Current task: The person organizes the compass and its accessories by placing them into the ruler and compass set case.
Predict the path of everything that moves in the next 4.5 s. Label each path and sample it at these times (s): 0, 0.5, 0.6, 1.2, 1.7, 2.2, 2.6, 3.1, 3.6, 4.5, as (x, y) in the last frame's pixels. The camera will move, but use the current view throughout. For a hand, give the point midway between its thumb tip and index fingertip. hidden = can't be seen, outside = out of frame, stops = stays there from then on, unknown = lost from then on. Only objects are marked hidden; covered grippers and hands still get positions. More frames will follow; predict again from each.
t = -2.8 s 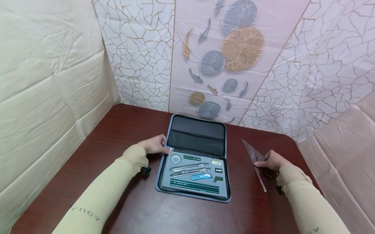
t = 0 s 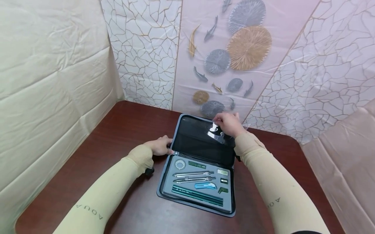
right hand: (217, 122) (214, 126) (213, 127) (210, 133) (221, 129) (240, 130) (240, 131) (238, 132) (237, 139) (236, 159)

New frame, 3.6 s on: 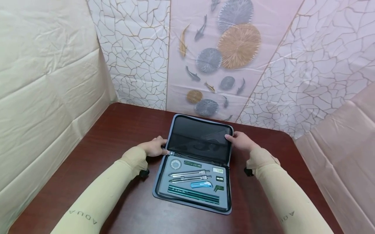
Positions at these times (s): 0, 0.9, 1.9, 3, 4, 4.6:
left hand: (174, 148) (174, 149) (171, 144) (171, 136) (171, 149) (172, 153)
right hand: (231, 137) (230, 157) (230, 146) (232, 149) (232, 158) (231, 158)

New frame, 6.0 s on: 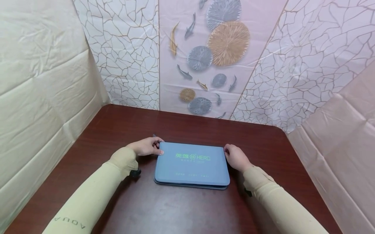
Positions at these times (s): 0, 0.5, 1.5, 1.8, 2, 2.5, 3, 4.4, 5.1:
right hand: (227, 152) (230, 155) (229, 157) (230, 159) (230, 160) (231, 166) (232, 170) (235, 191) (231, 193)

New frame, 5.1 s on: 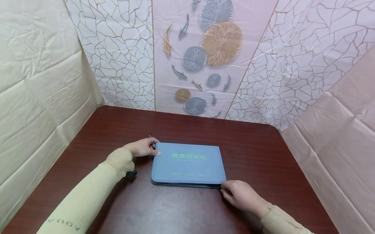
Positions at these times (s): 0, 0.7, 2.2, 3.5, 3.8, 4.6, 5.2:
right hand: (227, 191) (221, 190) (206, 190) (193, 190) (191, 189) (183, 190) (179, 189)

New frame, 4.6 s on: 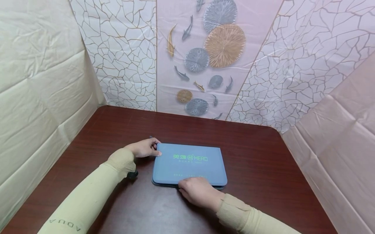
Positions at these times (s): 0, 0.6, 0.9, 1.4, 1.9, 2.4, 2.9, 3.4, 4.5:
left hand: (165, 149) (165, 149) (165, 149) (165, 149) (165, 149) (165, 149) (165, 149) (165, 148) (161, 182)
right hand: (185, 191) (181, 190) (179, 190) (175, 190) (170, 190) (168, 188) (164, 188) (165, 189) (209, 169)

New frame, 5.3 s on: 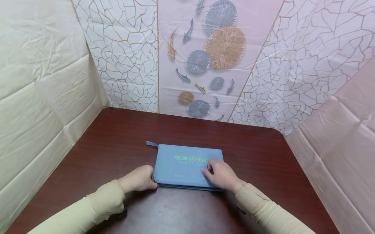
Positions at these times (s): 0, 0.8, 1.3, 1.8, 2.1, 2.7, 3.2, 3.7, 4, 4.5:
left hand: (157, 184) (157, 186) (155, 183) (153, 181) (153, 178) (154, 175) (155, 172) (156, 170) (156, 168) (157, 163)

